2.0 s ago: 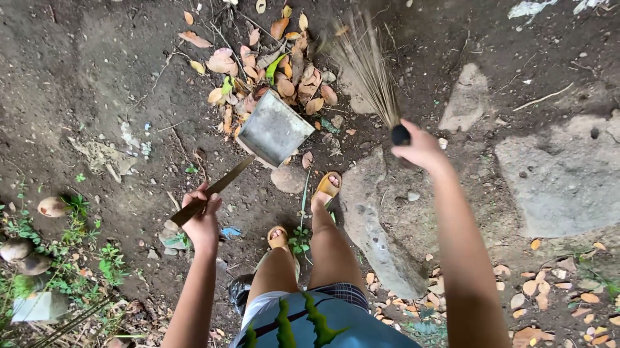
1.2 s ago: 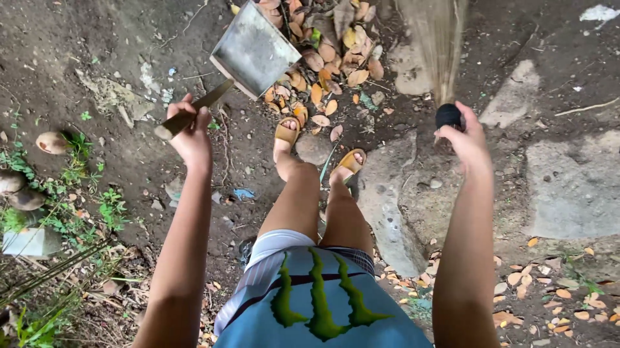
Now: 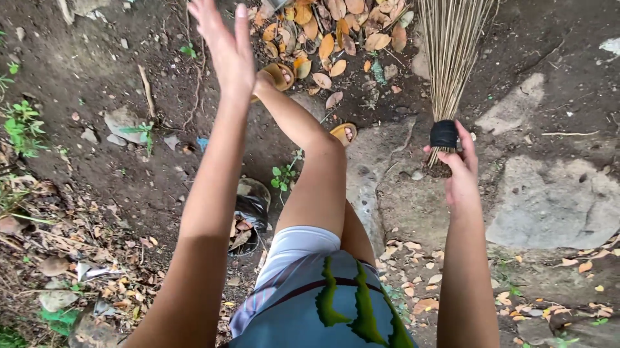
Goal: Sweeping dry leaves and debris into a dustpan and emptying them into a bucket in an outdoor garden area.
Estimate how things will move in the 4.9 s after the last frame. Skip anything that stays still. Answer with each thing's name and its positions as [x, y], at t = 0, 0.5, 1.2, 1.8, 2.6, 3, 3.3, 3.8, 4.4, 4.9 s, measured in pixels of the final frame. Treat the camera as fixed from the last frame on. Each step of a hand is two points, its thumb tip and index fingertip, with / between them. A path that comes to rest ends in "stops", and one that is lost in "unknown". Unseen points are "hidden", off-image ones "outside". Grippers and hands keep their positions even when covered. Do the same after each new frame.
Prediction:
stick broom with black grip: [449, 72] [447, 105] [410, 74] [465, 46] [256, 53] [423, 92] [273, 48] [346, 149] [268, 116] [284, 158]
metal dustpan with wooden handle: [274, 5] [274, 5] [274, 5] outside outside outside outside outside [213, 22] [231, 54]
pile of dry leaves: [325, 31] [325, 31] [325, 31] [325, 31] outside outside outside outside [261, 26] [278, 55]
left hand: [240, 8]/outside [319, 133]/[324, 128] [204, 13]/outside outside [186, 21]/[182, 7] [158, 33]/[159, 16] [172, 25]/[176, 11] [158, 22]/[150, 10] [184, 32]/[183, 22] [185, 35]/[179, 25]
right hand: [441, 154]/[454, 121] [449, 179]/[454, 153] [428, 147]/[421, 131] [426, 113]/[443, 99] [275, 160]/[289, 122] [365, 139]/[389, 132] [231, 124]/[266, 108] [298, 221]/[329, 207] [237, 193]/[243, 181] [265, 220]/[272, 208]

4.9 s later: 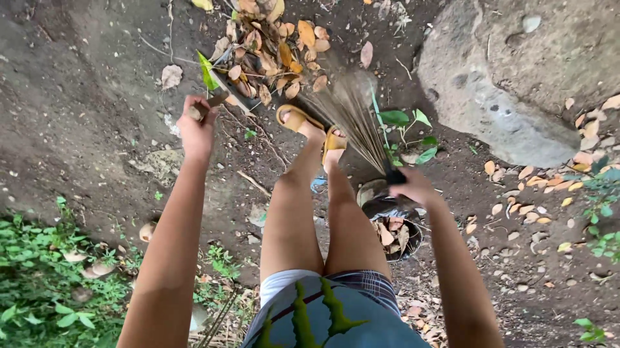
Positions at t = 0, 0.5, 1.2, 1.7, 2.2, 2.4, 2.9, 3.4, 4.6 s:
stick broom with black grip: [360, 130] [369, 132] [396, 107] [383, 74] [323, 79] [284, 104] outside [269, 66] [273, 42]
metal dustpan with wooden handle: [237, 85] [244, 83] [247, 81] [245, 77] [228, 82] [219, 83] [218, 98] [199, 98] [206, 113]
pile of dry leaves: [269, 53] [274, 55] [275, 46] [275, 46] [257, 54] [242, 56] [202, 53] [183, 62] [224, 78]
left hand: [214, 110]/[205, 107] [217, 105]/[209, 102] [215, 106]/[205, 104] [217, 107]/[207, 106] [214, 111]/[203, 109] [208, 118]/[197, 117] [211, 143]/[203, 148] [210, 148]/[202, 149] [210, 149]/[202, 151]
right hand: [392, 194]/[390, 181] [403, 200]/[409, 181] [410, 187]/[416, 165] [402, 143]/[401, 137] [305, 147]/[314, 138] [297, 177]/[304, 166] outside [332, 97]/[337, 84] [303, 99]/[306, 87]

